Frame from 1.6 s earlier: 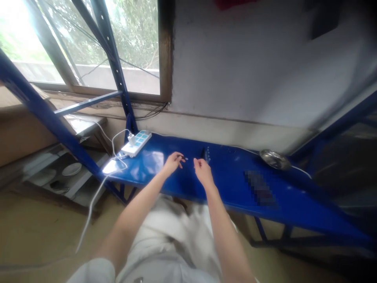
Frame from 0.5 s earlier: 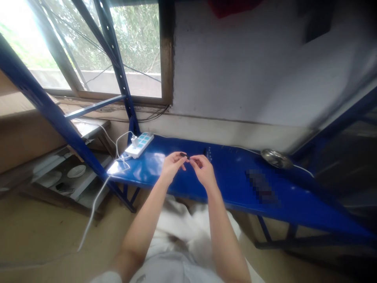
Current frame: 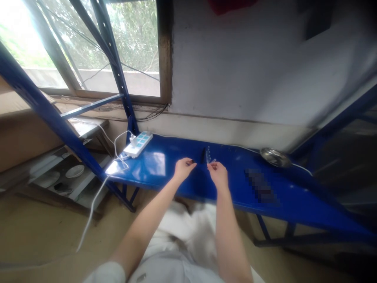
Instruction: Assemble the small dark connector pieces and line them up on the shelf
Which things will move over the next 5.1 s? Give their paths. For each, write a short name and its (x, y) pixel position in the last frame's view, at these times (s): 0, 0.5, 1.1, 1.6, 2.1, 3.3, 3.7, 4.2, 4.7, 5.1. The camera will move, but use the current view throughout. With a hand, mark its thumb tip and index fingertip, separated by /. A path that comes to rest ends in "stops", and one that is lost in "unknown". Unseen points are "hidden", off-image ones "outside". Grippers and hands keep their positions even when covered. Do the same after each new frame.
dark connector body: (193, 163) (201, 168) (200, 167) (191, 152) (178, 149) (185, 149) (185, 147) (175, 148) (171, 152) (171, 152)
small silvery connector insert: (209, 164) (208, 169) (207, 169) (193, 156) (180, 151) (186, 151) (187, 151) (175, 152) stops
left hand: (196, 164)/(194, 163) (202, 170)/(201, 173) (202, 168)/(201, 169) (190, 152)/(193, 152) (176, 148)/(180, 150) (185, 149)/(187, 148) (188, 151)/(186, 151) (176, 151)/(175, 152) (172, 155)/(171, 156) (173, 155)/(170, 153)
right hand: (209, 165)/(209, 166) (208, 170)/(208, 171) (208, 170)/(208, 172) (193, 160)/(191, 162) (181, 157)/(180, 158) (184, 154)/(186, 156) (188, 151)/(187, 153) (189, 157)/(188, 153) (194, 158)/(193, 156) (203, 158)/(201, 158)

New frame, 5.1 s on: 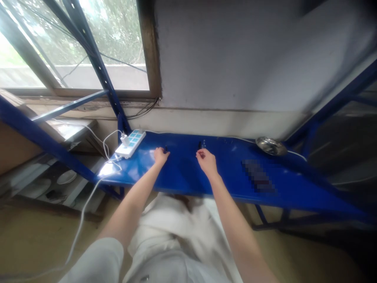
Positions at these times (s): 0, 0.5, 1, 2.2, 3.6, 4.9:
dark connector body: (199, 156) (199, 156) (197, 155) (187, 149) (169, 147) (170, 148)
small silvery connector insert: (205, 157) (205, 157) (205, 158) (195, 154) (169, 151) (170, 152)
left hand: (168, 152)/(165, 151) (194, 162)/(198, 152) (196, 158)/(197, 156) (188, 150)/(189, 149) (170, 147)/(170, 147) (195, 156)/(200, 147)
right hand: (198, 154)/(197, 153) (207, 160)/(207, 158) (204, 158)/(206, 158) (196, 155)/(196, 159) (193, 158)/(191, 161) (209, 157)/(210, 154)

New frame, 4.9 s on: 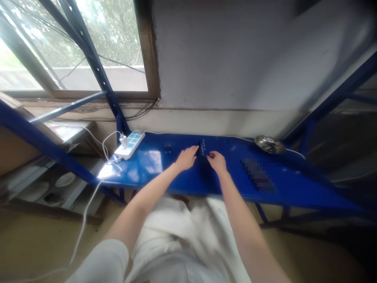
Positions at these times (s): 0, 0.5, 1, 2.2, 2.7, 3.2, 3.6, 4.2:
dark connector body: (199, 153) (195, 153) (183, 153) (189, 150) (190, 150) (177, 144) (173, 147) (173, 147)
small silvery connector insert: (204, 153) (203, 155) (203, 154) (194, 153) (191, 153) (177, 148) (173, 151) (174, 152)
left hand: (195, 156)/(199, 147) (194, 155)/(195, 154) (185, 153)/(183, 153) (189, 152)/(190, 150) (189, 151)/(190, 151) (175, 144)/(176, 144) (172, 147)/(172, 147) (173, 147)/(173, 146)
right hand: (208, 156)/(209, 154) (204, 156)/(204, 155) (203, 154)/(204, 155) (195, 155)/(194, 157) (191, 154)/(192, 156) (197, 157)/(196, 155) stops

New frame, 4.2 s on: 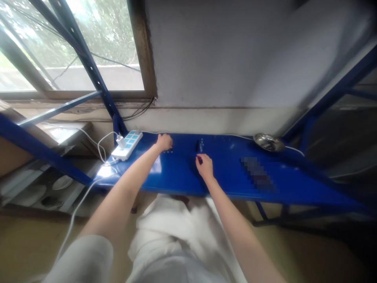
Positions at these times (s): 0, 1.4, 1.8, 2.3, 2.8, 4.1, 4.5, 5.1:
dark connector body: (197, 149) (196, 148) (187, 152) (184, 156) (184, 153) (188, 149) (183, 143) (176, 146)
small silvery connector insert: (201, 150) (201, 150) (201, 150) (201, 150) (199, 151) (191, 152) (183, 147) (176, 151)
left hand: (171, 147)/(171, 146) (194, 151)/(195, 151) (188, 151)/(187, 153) (185, 155)/(184, 157) (186, 153)/(185, 153) (188, 150)/(189, 149) (182, 143)/(182, 142) (174, 146)/(176, 146)
right hand: (198, 158)/(196, 156) (205, 155)/(203, 153) (202, 152)/(204, 152) (201, 151)/(202, 151) (199, 151)/(199, 153) (192, 153)/(192, 154) (196, 154)/(195, 152) (199, 157)/(196, 154)

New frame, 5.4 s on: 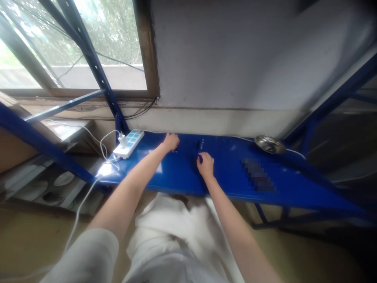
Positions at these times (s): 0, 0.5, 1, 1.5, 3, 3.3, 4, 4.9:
dark connector body: (199, 147) (199, 147) (199, 147) (198, 147) (184, 150) (184, 150) (187, 147) (191, 145)
small silvery connector insert: (202, 148) (202, 148) (202, 148) (202, 148) (200, 149) (189, 150) (192, 150) (192, 148)
left hand: (175, 146)/(177, 146) (176, 146)/(177, 146) (192, 141)/(195, 137) (197, 152)/(200, 142) (186, 151)/(185, 150) (186, 150)/(185, 149) (187, 151)/(189, 146) (191, 145)/(193, 146)
right hand: (200, 157)/(197, 155) (200, 158)/(198, 155) (201, 158)/(199, 155) (202, 158)/(199, 155) (199, 148)/(200, 150) (191, 150)/(191, 151) (193, 151)/(193, 153) (195, 151)/(196, 150)

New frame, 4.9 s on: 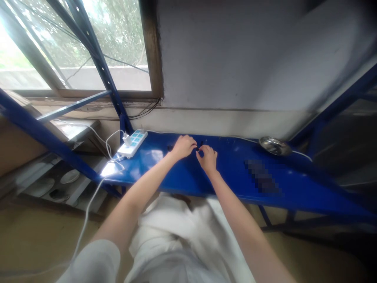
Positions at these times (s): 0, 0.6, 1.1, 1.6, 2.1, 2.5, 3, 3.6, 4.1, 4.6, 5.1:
dark connector body: (195, 145) (184, 146) stops
small silvery connector insert: (196, 149) (184, 151) stops
dark connector body: (201, 144) (201, 144) (201, 144) (201, 144) (201, 144) (202, 145) (202, 145) (194, 156) (185, 155) stops
small silvery connector insert: (205, 145) (205, 145) (205, 145) (205, 145) (205, 145) (205, 145) (205, 145) (205, 145) (204, 146) (192, 149) (192, 151)
left hand: (195, 145)/(197, 147) (184, 145)/(185, 147) (183, 146)/(185, 147) (183, 146)/(184, 147) (187, 142)/(187, 142) (203, 145)/(206, 134) (202, 149)/(203, 141) (196, 157)/(196, 155) (185, 157)/(185, 155) stops
right hand: (199, 152)/(199, 151) (204, 157)/(202, 155) (205, 158)/(202, 156) (205, 159)/(202, 157) (204, 158)/(202, 157) (206, 158)/(204, 156) (208, 157)/(205, 156) (207, 149)/(208, 148) (204, 146)/(205, 147) (194, 152)/(194, 153) (196, 152)/(195, 155)

